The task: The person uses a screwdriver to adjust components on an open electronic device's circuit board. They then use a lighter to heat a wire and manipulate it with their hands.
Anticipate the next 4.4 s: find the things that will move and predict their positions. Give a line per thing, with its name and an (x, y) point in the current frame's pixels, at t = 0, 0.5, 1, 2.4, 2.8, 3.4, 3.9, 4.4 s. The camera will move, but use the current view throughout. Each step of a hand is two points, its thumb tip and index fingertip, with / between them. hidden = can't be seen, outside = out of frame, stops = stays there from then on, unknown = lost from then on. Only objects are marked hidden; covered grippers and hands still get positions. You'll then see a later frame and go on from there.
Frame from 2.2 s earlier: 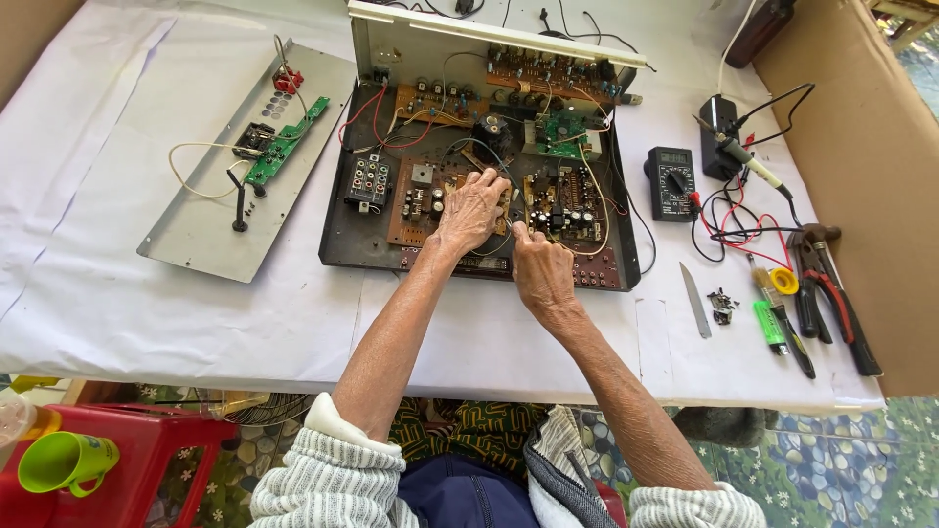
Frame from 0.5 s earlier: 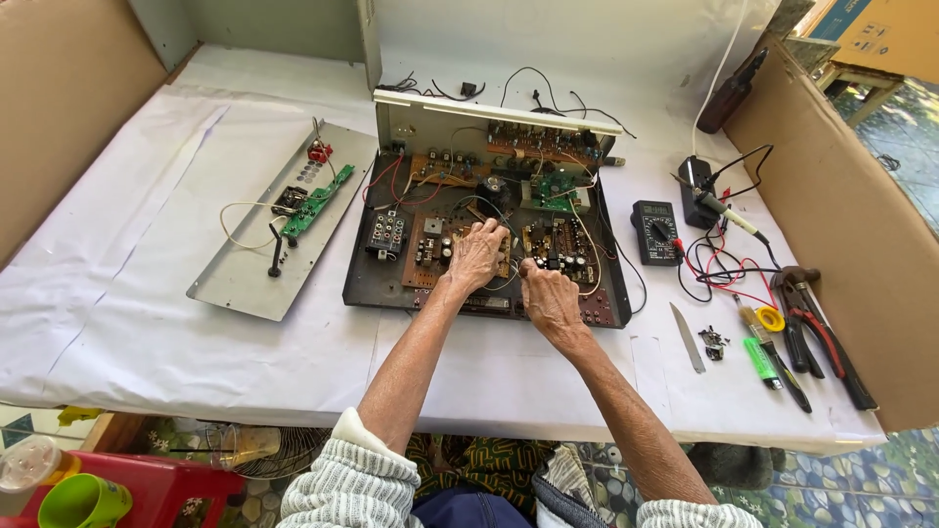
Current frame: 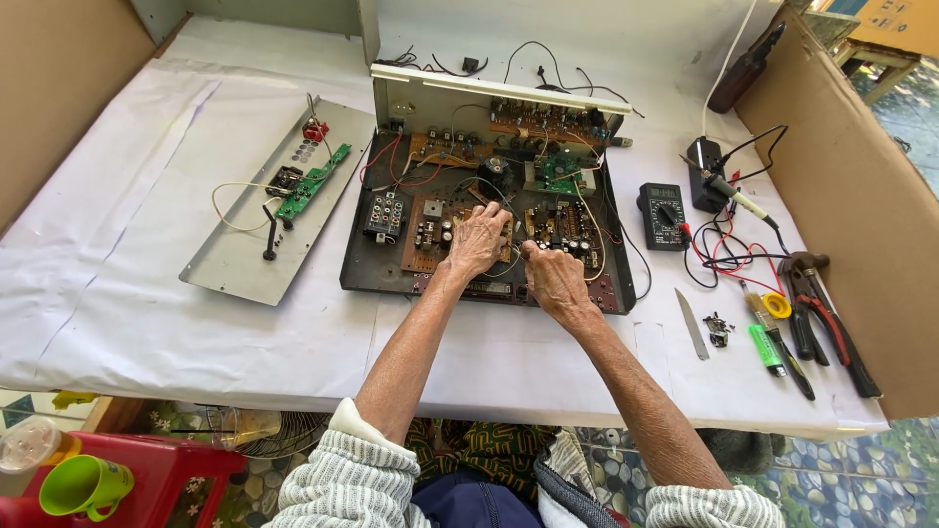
thin metal screwdriver: (519, 251) (516, 248) (517, 246) (513, 217) (516, 222) stops
right hand: (530, 263)/(524, 254) (520, 265)/(521, 256) (525, 266)/(519, 254) (520, 245)/(516, 245) stops

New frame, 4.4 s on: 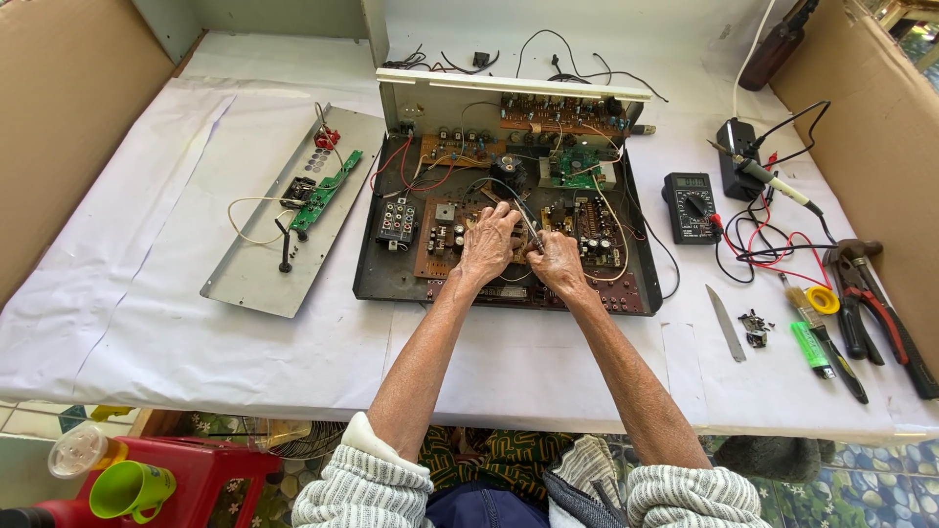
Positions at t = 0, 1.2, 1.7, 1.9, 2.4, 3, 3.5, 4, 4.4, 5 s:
thin metal screwdriver: (530, 227) (532, 232) (552, 246) (548, 264) (543, 257) (541, 254) (535, 251) stops
right hand: (534, 253)/(525, 251) (533, 256)/(524, 253) (563, 266)/(556, 255) (555, 275)/(548, 262) (549, 269)/(545, 258) (548, 265)/(546, 259) (549, 266)/(546, 258) (547, 262)/(545, 258) (543, 268)/(538, 259) (540, 267)/(536, 261)

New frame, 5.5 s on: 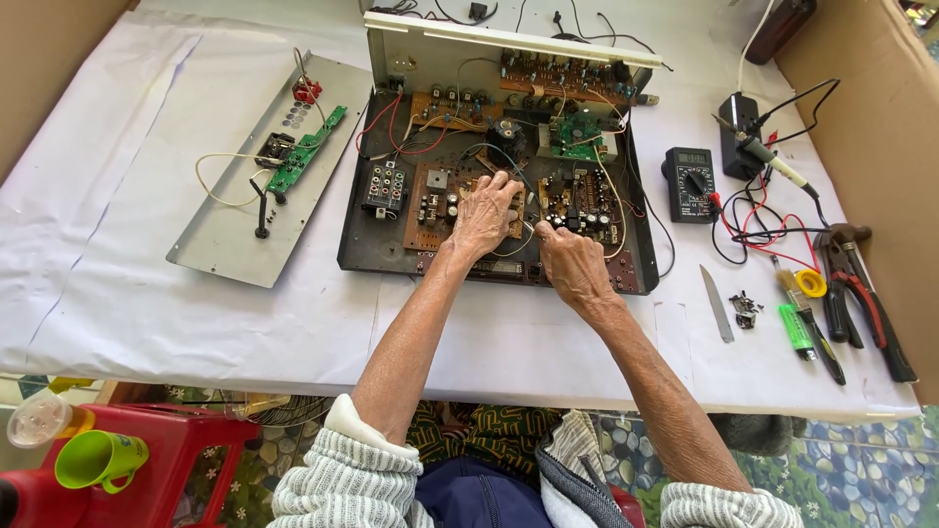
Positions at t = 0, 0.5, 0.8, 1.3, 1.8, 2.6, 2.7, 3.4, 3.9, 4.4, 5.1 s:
thin metal screwdriver: (533, 229) (534, 228) (535, 231) (538, 215) (535, 211) (528, 227) (528, 228) (532, 228) (545, 225) (534, 188) (524, 192)
right hand: (548, 245)/(542, 236) (540, 238)/(536, 232) (539, 237)/(536, 232) (545, 235)/(535, 223) (545, 236)/(538, 212) (536, 248)/(531, 234) (539, 246)/(533, 233) (538, 242)/(535, 226) (552, 245)/(548, 242) (532, 211)/(529, 208) (527, 220)/(525, 217)

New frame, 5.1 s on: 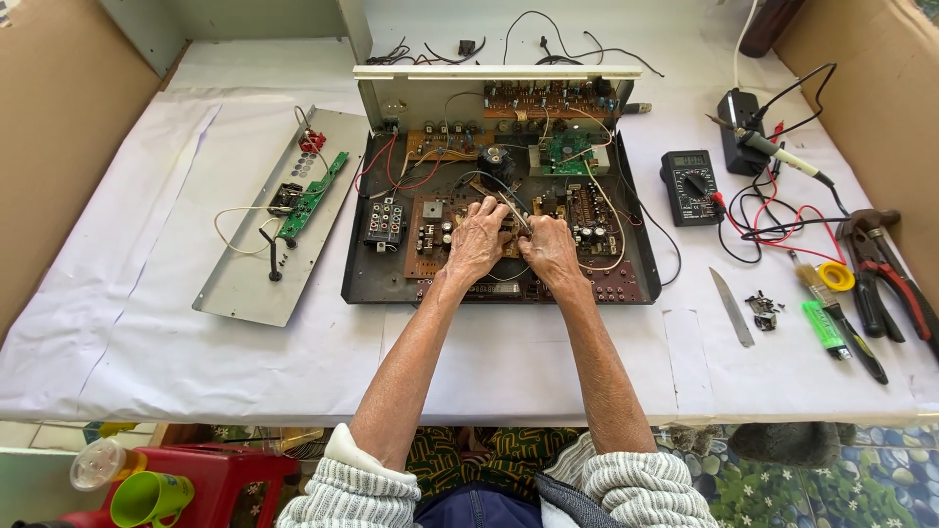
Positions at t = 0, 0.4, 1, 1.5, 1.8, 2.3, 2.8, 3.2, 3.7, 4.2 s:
thin metal screwdriver: (516, 214) (518, 218) (518, 214) (519, 215) (521, 212) (523, 221) (553, 209) (558, 234) (575, 243) (563, 267)
thin white wire: (509, 279) (509, 279) (509, 279) (509, 279) (509, 279) (509, 279) (527, 271) (520, 257) (521, 264) (500, 294)
left hand: (510, 237)/(509, 218) (509, 236)/(509, 218) (509, 232)/(510, 215) (509, 236)/(510, 218) (509, 234)/(511, 216) (511, 232)/(509, 215) (510, 234)/(511, 211) (509, 232)/(506, 218) (544, 281)/(537, 268) (492, 306)/(495, 305)
right hand: (522, 241)/(521, 237) (527, 239)/(525, 234) (525, 239)/(520, 234) (527, 239)/(521, 238) (526, 240)/(518, 239) (528, 246)/(520, 244) (547, 245)/(537, 241) (533, 261)/(536, 256) (545, 262)/(546, 260) (572, 286)/(569, 267)

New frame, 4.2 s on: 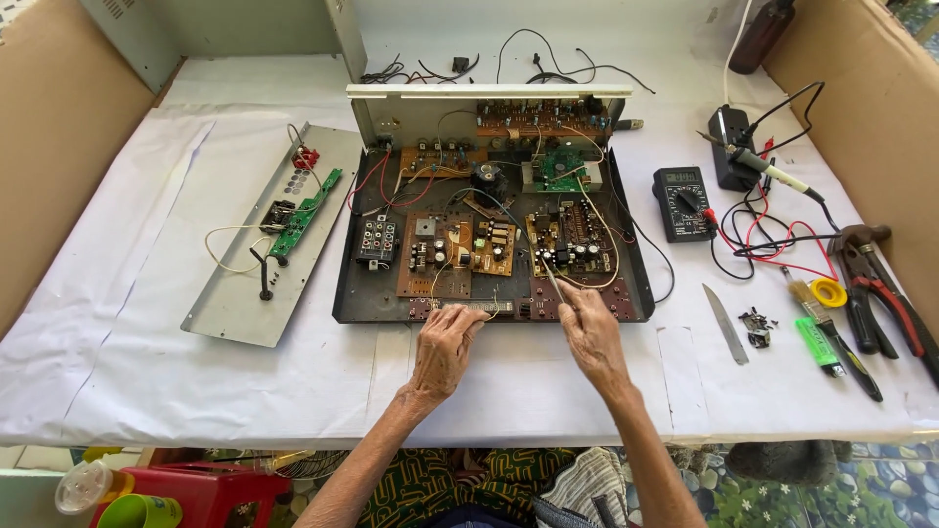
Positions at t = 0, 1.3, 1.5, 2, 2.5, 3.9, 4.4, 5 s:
thin metal screwdriver: (555, 285) (519, 266) (519, 266) (518, 267) (521, 256) (518, 265) stops
thin white wire: (491, 312) (483, 337) stops
left hand: (483, 324)/(487, 323) (505, 255)/(502, 216) (507, 254)/(500, 224) stops
right hand: (564, 303)/(561, 284) (536, 287)/(529, 277) (535, 285)/(528, 276) (533, 282)/(528, 276) (535, 276)/(533, 270) (533, 282)/(526, 275) stops

